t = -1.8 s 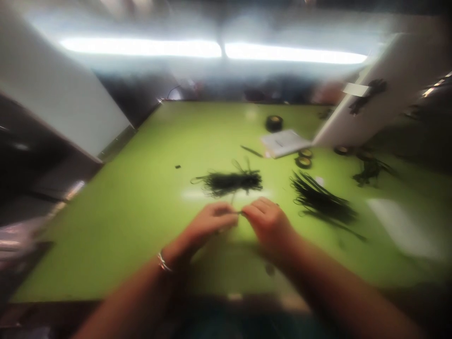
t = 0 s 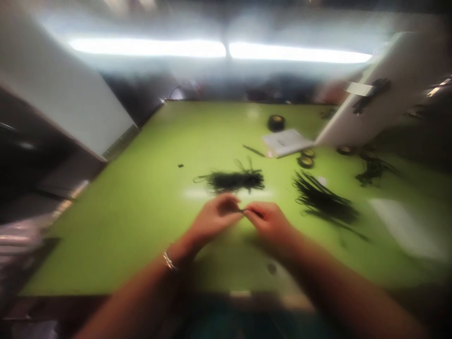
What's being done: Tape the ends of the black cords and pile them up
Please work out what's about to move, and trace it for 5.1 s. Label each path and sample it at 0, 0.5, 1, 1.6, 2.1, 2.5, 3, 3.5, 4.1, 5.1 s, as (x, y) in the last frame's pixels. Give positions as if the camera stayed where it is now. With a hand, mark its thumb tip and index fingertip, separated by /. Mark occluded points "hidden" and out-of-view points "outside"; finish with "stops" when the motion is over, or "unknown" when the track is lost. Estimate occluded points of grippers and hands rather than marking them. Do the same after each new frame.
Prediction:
black tape roll: hidden hidden hidden hidden hidden hidden (244, 244) (240, 241) (237, 237) (240, 219)
black looped cord: (242, 211) (244, 209) (241, 212) (244, 211) (274, 211) (299, 211) (331, 211) hidden hidden hidden
black looped cord: hidden hidden hidden hidden hidden hidden hidden hidden (223, 150) (253, 197)
left hand: (242, 214)/(241, 207) (241, 210)/(239, 212) (239, 210)/(234, 217) (244, 217)/(243, 215) (277, 338)/outside unknown
right hand: (244, 214)/(247, 224) (250, 212)/(246, 209) (248, 213)/(241, 211) (248, 214)/(248, 223) unknown

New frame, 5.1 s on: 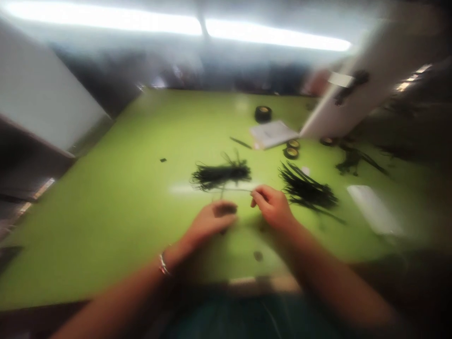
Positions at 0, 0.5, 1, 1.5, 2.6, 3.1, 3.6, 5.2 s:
black tape roll: (226, 213) (224, 209) (228, 214) (235, 224) (225, 222) (224, 222) (223, 221) hidden
black looped cord: (239, 190) (215, 204) (219, 205) (220, 200) (209, 211) (210, 210) (208, 209) (214, 207)
left hand: (238, 217)/(236, 209) (239, 211)/(232, 198) (241, 220)/(245, 206) (238, 217)/(243, 213) (231, 207)/(231, 212) (232, 208)/(231, 213) (228, 202)/(230, 212) unknown
right hand: (253, 195)/(251, 202) (239, 209)/(234, 203) (240, 205)/(238, 210) (243, 202)/(242, 208) (238, 205)/(237, 209) (236, 206)/(235, 210) (255, 191)/(245, 191) (240, 218)/(227, 215)

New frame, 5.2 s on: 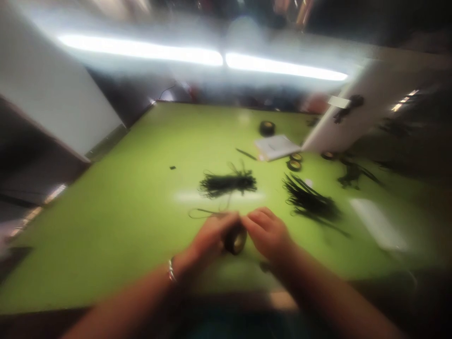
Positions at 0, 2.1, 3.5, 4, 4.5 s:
black looped cord: (223, 214) (224, 218) (231, 216) stops
right hand: (248, 226)/(236, 222) (257, 218)/(246, 216) (257, 221)/(247, 218) (249, 220)/(248, 231) (257, 218)/(249, 218)

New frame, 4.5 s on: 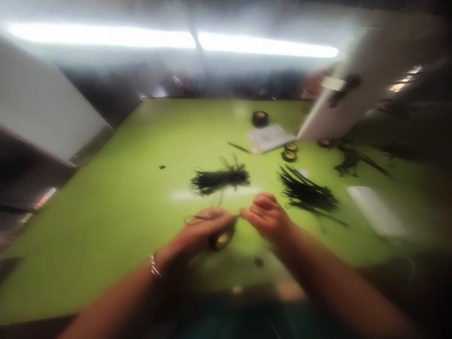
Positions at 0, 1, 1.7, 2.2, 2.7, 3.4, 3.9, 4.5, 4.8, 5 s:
black tape roll: (221, 237) (222, 234) (220, 232) (219, 231) hidden hidden (219, 232) (221, 220) (219, 233) (219, 228)
black looped cord: (221, 218) (223, 217) (227, 219) (232, 214) (232, 217) (232, 215) (235, 216) (237, 216) (235, 217) (232, 217)
right hand: (248, 214)/(239, 215) (245, 214)/(239, 213) (238, 220)/(238, 225) (246, 212)/(243, 215) (239, 219)/(236, 224) (237, 219)/(233, 221) (247, 214)/(241, 211) (240, 216)/(241, 222) (246, 215)/(238, 213) (238, 220)/(234, 218)

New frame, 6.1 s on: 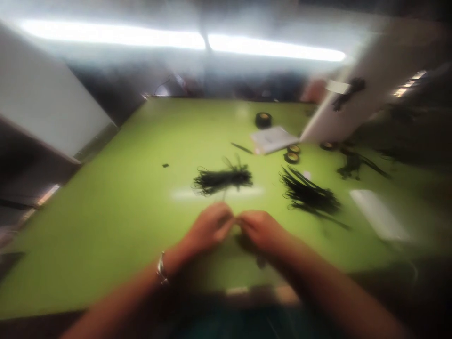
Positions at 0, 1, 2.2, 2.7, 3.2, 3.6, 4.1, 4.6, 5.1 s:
black tape roll: hidden hidden (224, 217) (224, 225) (224, 234) (225, 242) (213, 221) (216, 223) (218, 218)
black looped cord: (237, 219) (236, 217) (239, 220) (266, 206) (288, 195) (303, 187) hidden hidden hidden
black looped cord: hidden hidden hidden hidden hidden hidden hidden (234, 177) (227, 196)
left hand: (233, 218)/(231, 224) (234, 218)/(233, 223) (241, 223)/(238, 221) (262, 295)/(252, 297) outside (244, 225)/(237, 235) (214, 196)/(222, 211) (221, 212)/(229, 205) (225, 209)/(228, 206)
right hand: (239, 221)/(240, 229) (239, 222)/(234, 224) (241, 216)/(246, 232) (266, 294)/(279, 309) (346, 309)/(334, 314) (308, 193)/(303, 185) (237, 175)/(234, 176) (253, 184)/(253, 190) (238, 207)/(239, 211)

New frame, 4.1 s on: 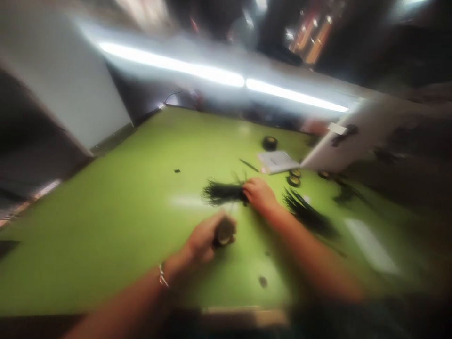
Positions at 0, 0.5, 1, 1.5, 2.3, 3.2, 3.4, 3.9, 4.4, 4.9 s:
black tape roll: (225, 232) (228, 233) (229, 230) (229, 230) (229, 235) (230, 243) (230, 241) (228, 227) (230, 243) hidden
black looped cord: hidden (245, 192) (240, 209) (227, 217) (226, 217) (225, 219) (224, 220) (226, 223) (222, 224) (222, 224)
left hand: (229, 208)/(233, 222) (235, 223)/(240, 218) (237, 221)/(238, 219) (235, 220)/(233, 223) (236, 218)/(234, 227) (238, 227)/(234, 236) (238, 227)/(235, 234) (241, 228)/(241, 227) (239, 236)/(240, 237) unknown
right hand: (245, 190)/(242, 191) (263, 201)/(261, 206) (250, 220)/(250, 225) (245, 224)/(243, 227) (244, 224)/(241, 227) (243, 235)/(234, 232) (244, 230)/(237, 225) (246, 226)/(244, 233) (251, 227)/(244, 229) (245, 228)/(240, 226)

